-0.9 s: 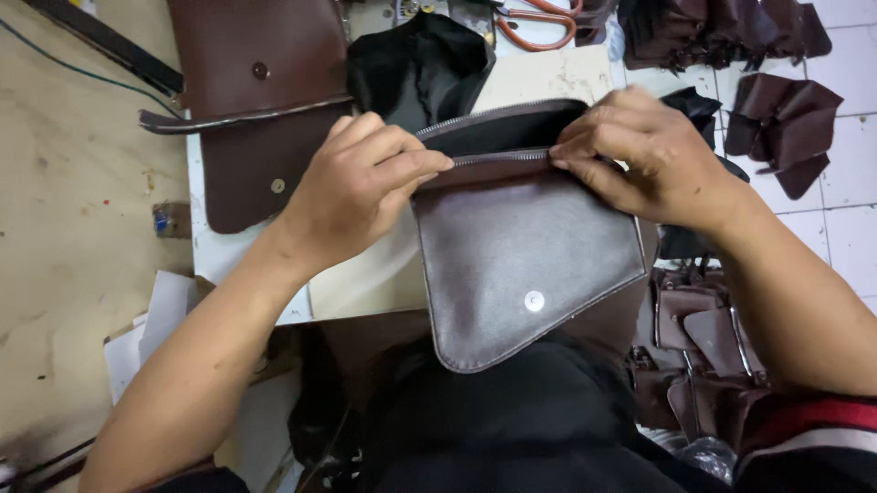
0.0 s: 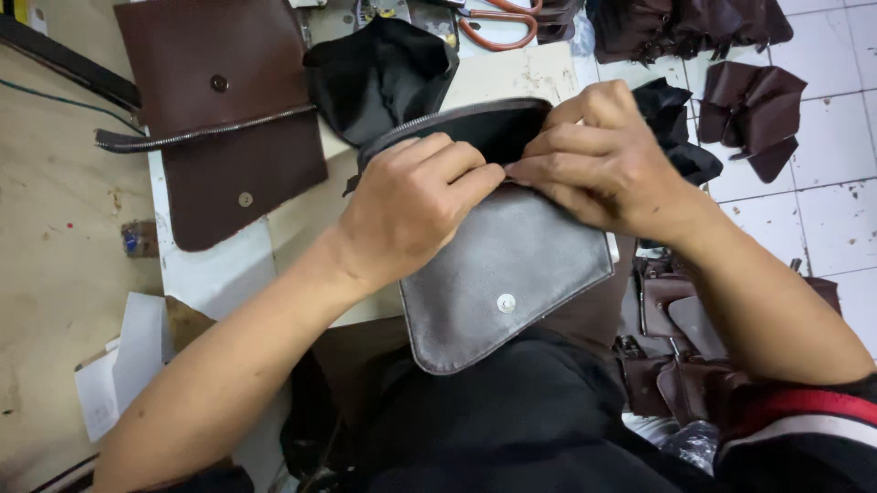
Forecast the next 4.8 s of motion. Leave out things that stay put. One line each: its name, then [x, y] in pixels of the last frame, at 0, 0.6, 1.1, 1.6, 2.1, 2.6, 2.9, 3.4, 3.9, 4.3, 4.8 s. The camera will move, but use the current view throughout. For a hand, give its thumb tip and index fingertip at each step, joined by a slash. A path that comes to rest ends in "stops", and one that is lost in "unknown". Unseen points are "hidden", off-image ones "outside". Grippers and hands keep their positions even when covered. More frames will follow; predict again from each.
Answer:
dark brown leather zipper pouch with black lining: [493, 237] [471, 247] [471, 234] [475, 237] [474, 235] [471, 239] [476, 247] [474, 247] [475, 243] stops
left hand: [479, 172]/[498, 170] [474, 189]/[472, 188] [460, 174]/[480, 179] [462, 183]/[487, 184] [452, 178]/[482, 184] [450, 183]/[477, 181] [446, 196]/[475, 191] [443, 199]/[470, 196] [447, 203]/[471, 194] [442, 202]/[470, 194] [458, 207]/[473, 191]
right hand: [527, 183]/[507, 171] [542, 196]/[547, 179] [564, 172]/[564, 151] [564, 178]/[573, 147] [555, 181]/[533, 157] [550, 170]/[535, 166] [543, 172]/[557, 173] [549, 173]/[567, 176] [551, 174]/[547, 167] [555, 174]/[560, 158] [552, 180]/[545, 149]

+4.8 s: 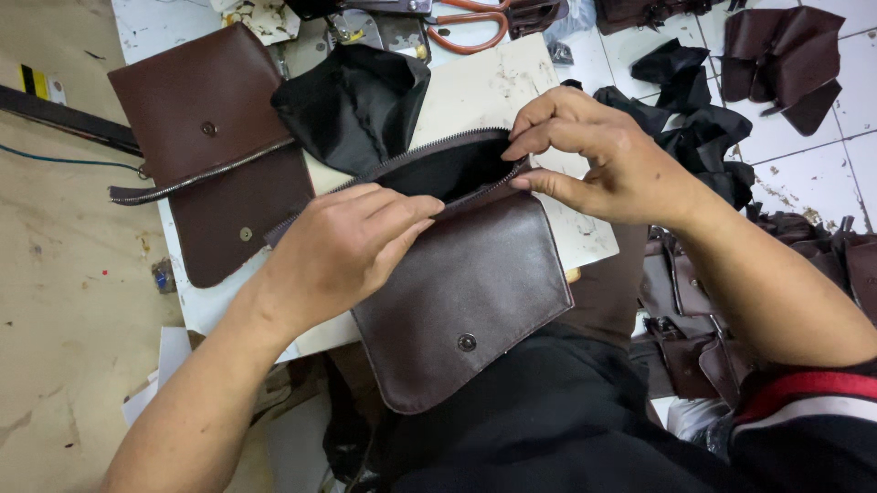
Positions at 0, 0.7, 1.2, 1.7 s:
left hand: [425, 228]/[437, 212] [415, 237]/[427, 231] [400, 245]/[410, 234] [358, 229]/[364, 227]
right hand: [517, 189]/[506, 158] [516, 198]/[510, 173] [484, 208]/[461, 206] [465, 203]/[433, 196]

